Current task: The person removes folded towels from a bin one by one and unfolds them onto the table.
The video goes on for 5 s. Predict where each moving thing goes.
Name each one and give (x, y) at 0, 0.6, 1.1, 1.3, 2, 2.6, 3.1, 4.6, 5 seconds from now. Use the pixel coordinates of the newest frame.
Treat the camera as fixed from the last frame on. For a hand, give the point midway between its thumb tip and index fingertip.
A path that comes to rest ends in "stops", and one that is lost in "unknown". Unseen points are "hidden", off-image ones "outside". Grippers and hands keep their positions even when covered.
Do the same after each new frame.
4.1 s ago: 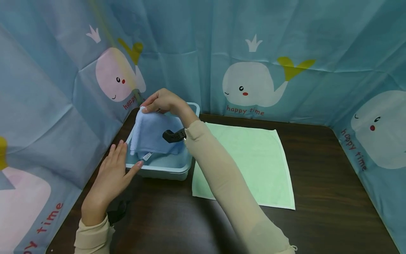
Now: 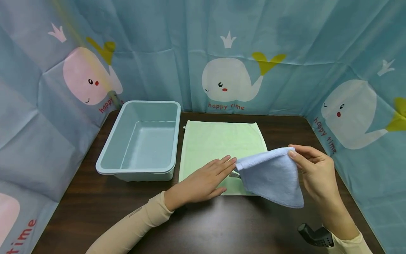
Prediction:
left hand: (228, 179) (237, 184) (245, 191) (248, 195) (249, 199) stops
right hand: (288, 150) (295, 145) (297, 147) (295, 149) (291, 154) (287, 150) (255, 169) (255, 175) (258, 171)

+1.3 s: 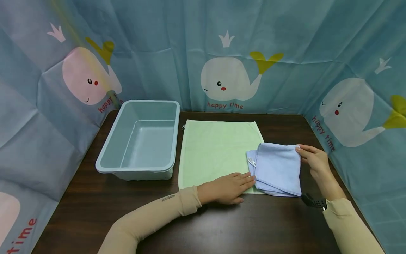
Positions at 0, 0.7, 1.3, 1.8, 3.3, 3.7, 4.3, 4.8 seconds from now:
right hand: (294, 147) (289, 153) (285, 149) (254, 168) (254, 173) (257, 170) (268, 165) (309, 163)

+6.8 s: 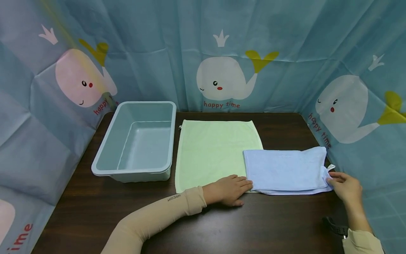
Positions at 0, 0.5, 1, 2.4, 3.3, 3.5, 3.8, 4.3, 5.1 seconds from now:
right hand: (330, 178) (334, 181) (334, 181) (249, 186) (254, 175) (255, 172) (256, 167) (256, 156) (250, 139)

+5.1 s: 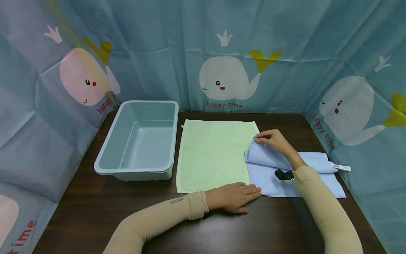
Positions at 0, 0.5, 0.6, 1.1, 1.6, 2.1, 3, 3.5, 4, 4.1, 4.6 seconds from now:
light blue towel: (291, 168) (290, 164) (290, 163) (287, 159) stops
right hand: (252, 140) (246, 128) (245, 126) (238, 120) (237, 119) (237, 121) (278, 121) (303, 131) stops

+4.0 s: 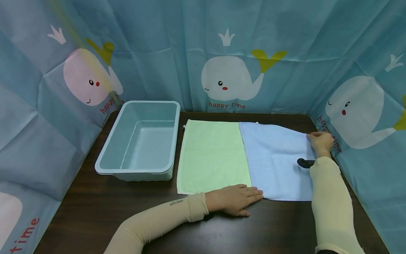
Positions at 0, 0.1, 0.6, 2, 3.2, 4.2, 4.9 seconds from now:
right hand: (310, 135) (309, 135) (309, 133) (311, 130) (308, 136) (298, 140) (279, 148)

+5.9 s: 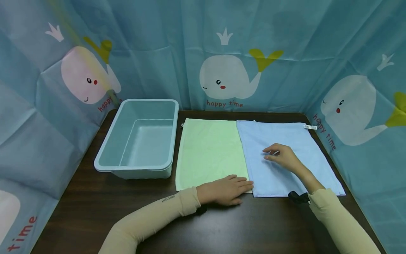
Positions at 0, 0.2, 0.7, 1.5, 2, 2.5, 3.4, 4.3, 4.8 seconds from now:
light blue towel: (284, 157) (284, 157) (284, 157) (284, 157) (284, 157) (283, 156) (285, 164) (287, 174) (288, 174)
left hand: (245, 194) (244, 184) (243, 145) (234, 132) (234, 133) unknown
right hand: (261, 156) (257, 167) (254, 193) (253, 194) (254, 193) (254, 191) (259, 200) (255, 213) (266, 187)

